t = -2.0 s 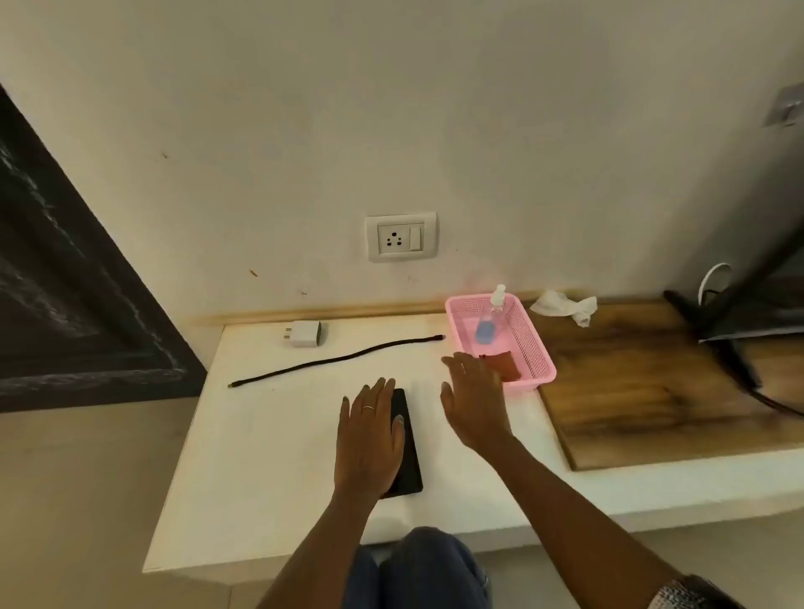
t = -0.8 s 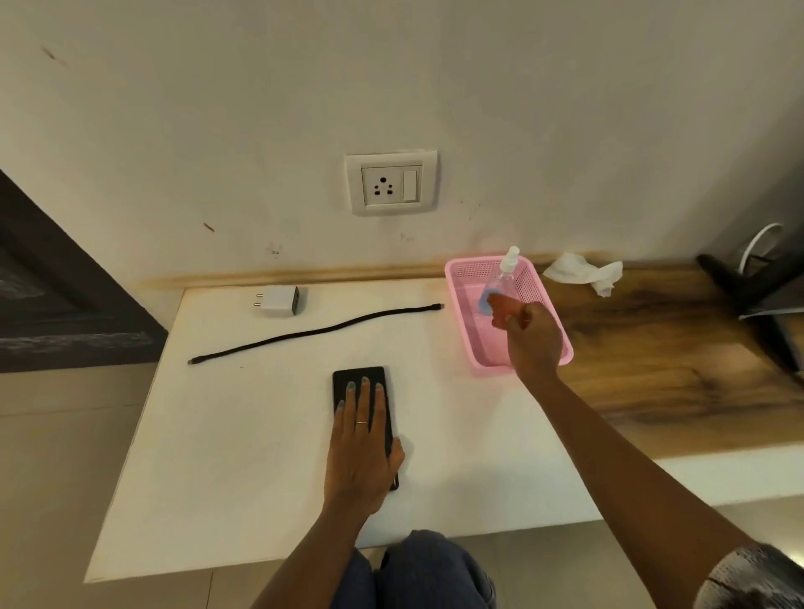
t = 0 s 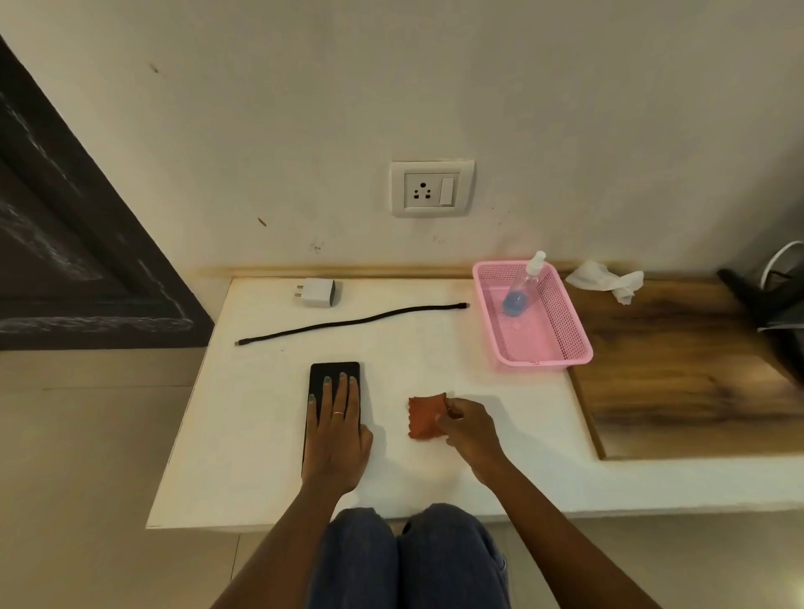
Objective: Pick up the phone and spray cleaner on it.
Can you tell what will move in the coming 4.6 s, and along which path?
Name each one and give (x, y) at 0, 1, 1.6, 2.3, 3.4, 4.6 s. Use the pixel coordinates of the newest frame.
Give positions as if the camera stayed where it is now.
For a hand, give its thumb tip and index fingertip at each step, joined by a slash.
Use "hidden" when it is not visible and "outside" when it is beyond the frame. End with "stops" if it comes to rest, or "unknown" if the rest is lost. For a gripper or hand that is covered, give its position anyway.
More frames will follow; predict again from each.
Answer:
black smartphone: (333, 417) (332, 417) (338, 417) (364, 419) outside (398, 569)
clear spray bottle with blue liquid: (524, 286) (524, 286) (520, 286) (527, 323) outside outside
left hand: (357, 434)/(348, 390) (371, 404)/(306, 385) (371, 411)/(302, 396) (373, 402)/(376, 395) (262, 509)/(393, 531) (281, 490)/(416, 475)
right hand: (441, 417)/(441, 407) (509, 289)/(550, 253) (518, 286)/(541, 251) (505, 323)/(567, 266) outside/(545, 529) outside/(609, 594)

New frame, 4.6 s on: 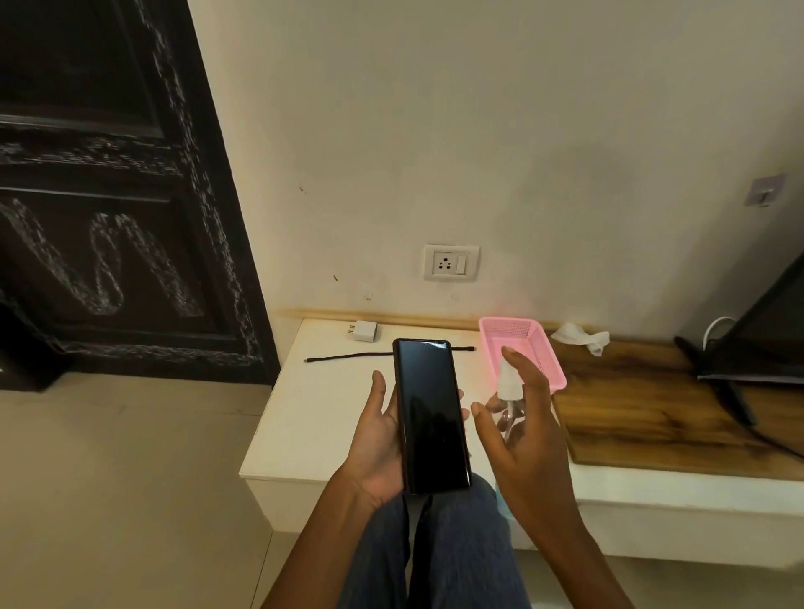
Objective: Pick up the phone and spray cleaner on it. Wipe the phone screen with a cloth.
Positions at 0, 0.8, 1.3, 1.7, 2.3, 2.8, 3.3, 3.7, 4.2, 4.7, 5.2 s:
black smartphone: (431, 414) (429, 418) (437, 430) (426, 425) (420, 423) (422, 416) (427, 417) (425, 419) (416, 420) (411, 430) (410, 423)
clear spray bottle with blue liquid: (509, 429) (475, 436) (469, 400) (465, 450) (502, 424) (499, 395) (506, 400) stops
left hand: (379, 372)/(440, 377) (382, 373)/(441, 386) (389, 385)/(442, 392) (381, 379)/(438, 387) (372, 384)/(429, 386) (377, 378)/(428, 381) (386, 381)/(437, 385) (386, 379)/(431, 385) (378, 384)/(425, 387) (371, 397)/(416, 399) (379, 393)/(427, 397)
right hand: (472, 405)/(503, 353) (470, 439)/(469, 386) (453, 392)/(451, 346) (447, 444)/(446, 394) (488, 398)/(499, 360) (487, 391)/(507, 368) (494, 398)/(518, 378) (504, 394)/(539, 384) (452, 403)/(453, 416) (445, 418)/(465, 416) (459, 403)/(467, 399)

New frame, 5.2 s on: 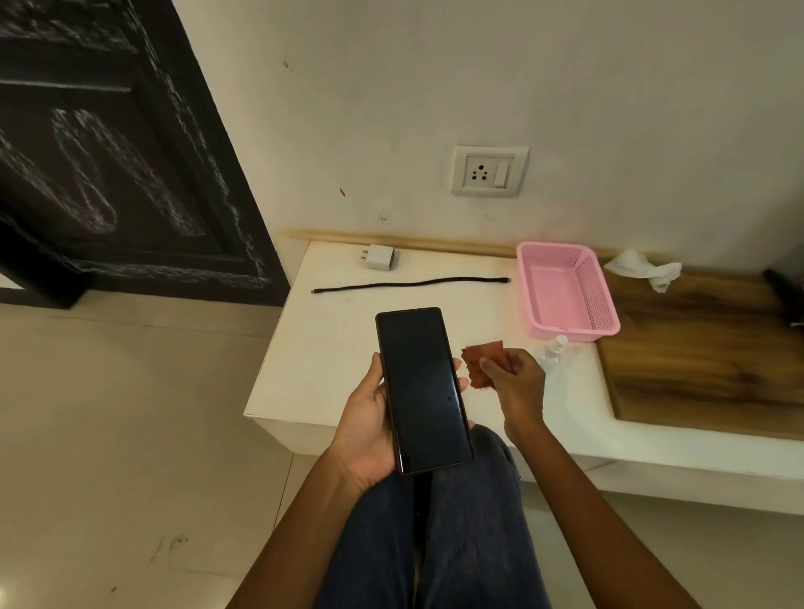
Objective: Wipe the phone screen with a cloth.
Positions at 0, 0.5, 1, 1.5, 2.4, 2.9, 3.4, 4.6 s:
black smartphone: (423, 389) (420, 464) (436, 537) (442, 548) (443, 520) (448, 522) (452, 519) (461, 517)
small rust-orange cloth: (484, 363) (532, 419) (524, 449) (492, 439) (480, 428) (500, 418) (479, 433) (464, 403)
left hand: (386, 352)/(446, 357) (374, 402)/(463, 425) (375, 455)/(484, 487) (389, 448)/(490, 523) (397, 438)/(491, 479) (390, 432)/(497, 474) (405, 433)/(500, 473) (413, 428)/(492, 454)
right hand: (486, 354)/(497, 349) (520, 406)/(532, 389) (519, 432)/(514, 413) (480, 443)/(492, 400) (477, 451)/(479, 402) (502, 438)/(487, 389) (485, 447)/(474, 400) (467, 451)/(466, 405)

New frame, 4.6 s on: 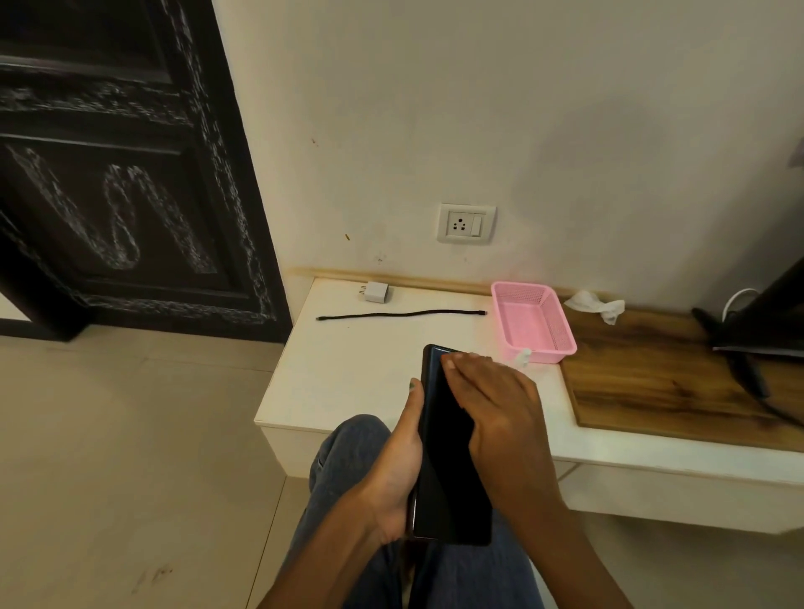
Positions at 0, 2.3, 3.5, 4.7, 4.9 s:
black smartphone: (450, 445) (443, 435) (435, 436) (418, 427) (420, 427)
small rust-orange cloth: (451, 365) hidden hidden (452, 408) (452, 392)
left hand: (416, 380)/(471, 403) (412, 373)/(472, 392) (402, 373)/(465, 398) (378, 369)/(437, 398) (380, 371)/(439, 399)
right hand: (454, 403)/(452, 365) (472, 451)/(447, 424) (458, 402)/(444, 374) (467, 416)/(451, 379) (471, 408)/(455, 379)

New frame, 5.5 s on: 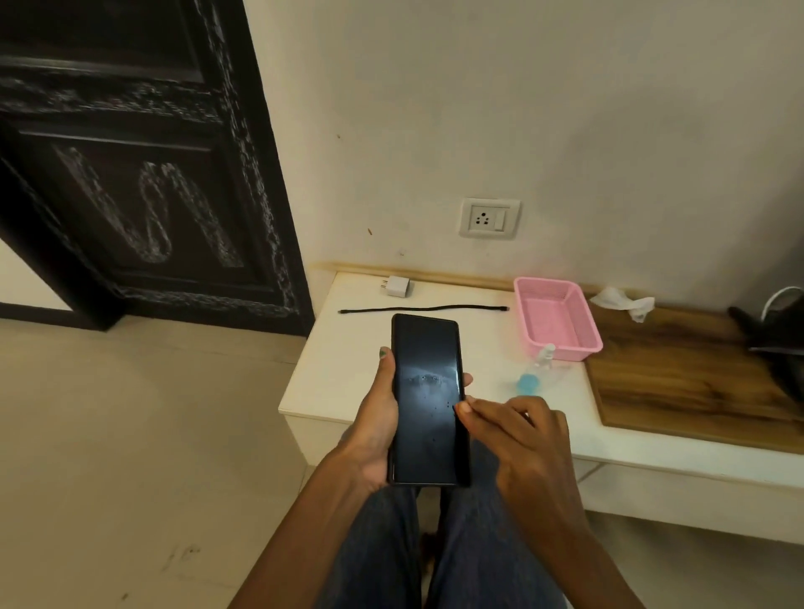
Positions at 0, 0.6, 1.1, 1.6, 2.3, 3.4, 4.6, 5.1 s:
black smartphone: (428, 399) (428, 399) (430, 401) (421, 388) (421, 388) (423, 391) (416, 396) (445, 413)
left hand: (382, 349)/(456, 373) (380, 349)/(455, 370) (386, 349)/(456, 379) (375, 342)/(453, 362) (374, 346)/(444, 358) (386, 340)/(449, 354) (380, 353)/(441, 376) (419, 360)/(483, 385)
right hand: (494, 424)/(466, 397) (490, 447)/(466, 419) (486, 414)/(463, 377) (500, 473)/(472, 441) (456, 469)/(444, 439) (463, 466)/(444, 435) (428, 455)/(410, 433) unknown

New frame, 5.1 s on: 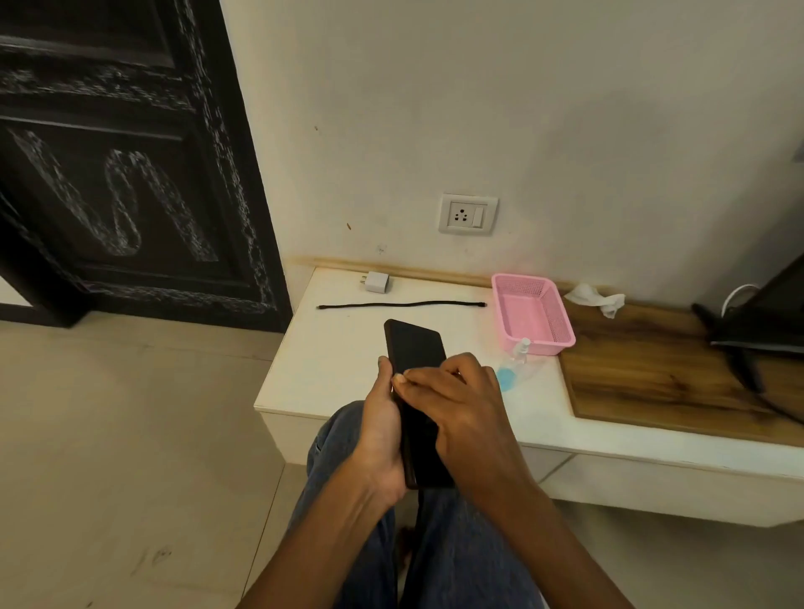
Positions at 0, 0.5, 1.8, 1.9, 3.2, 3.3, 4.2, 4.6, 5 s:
black smartphone: (421, 404) (423, 416) (411, 383) (408, 386) (423, 406) (420, 406) (425, 408) (436, 413) (434, 417)
small rust-orange cloth: hidden hidden (469, 382) (471, 379) (433, 386) (431, 384) (486, 366) (461, 337) (443, 363)
left hand: (395, 353)/(458, 376) (395, 364)/(458, 383) (373, 331)/(426, 358) (369, 334)/(433, 362) (389, 352)/(452, 373) (383, 355)/(450, 376) (388, 350)/(457, 377) (409, 354)/(470, 381) (402, 357)/(459, 388)

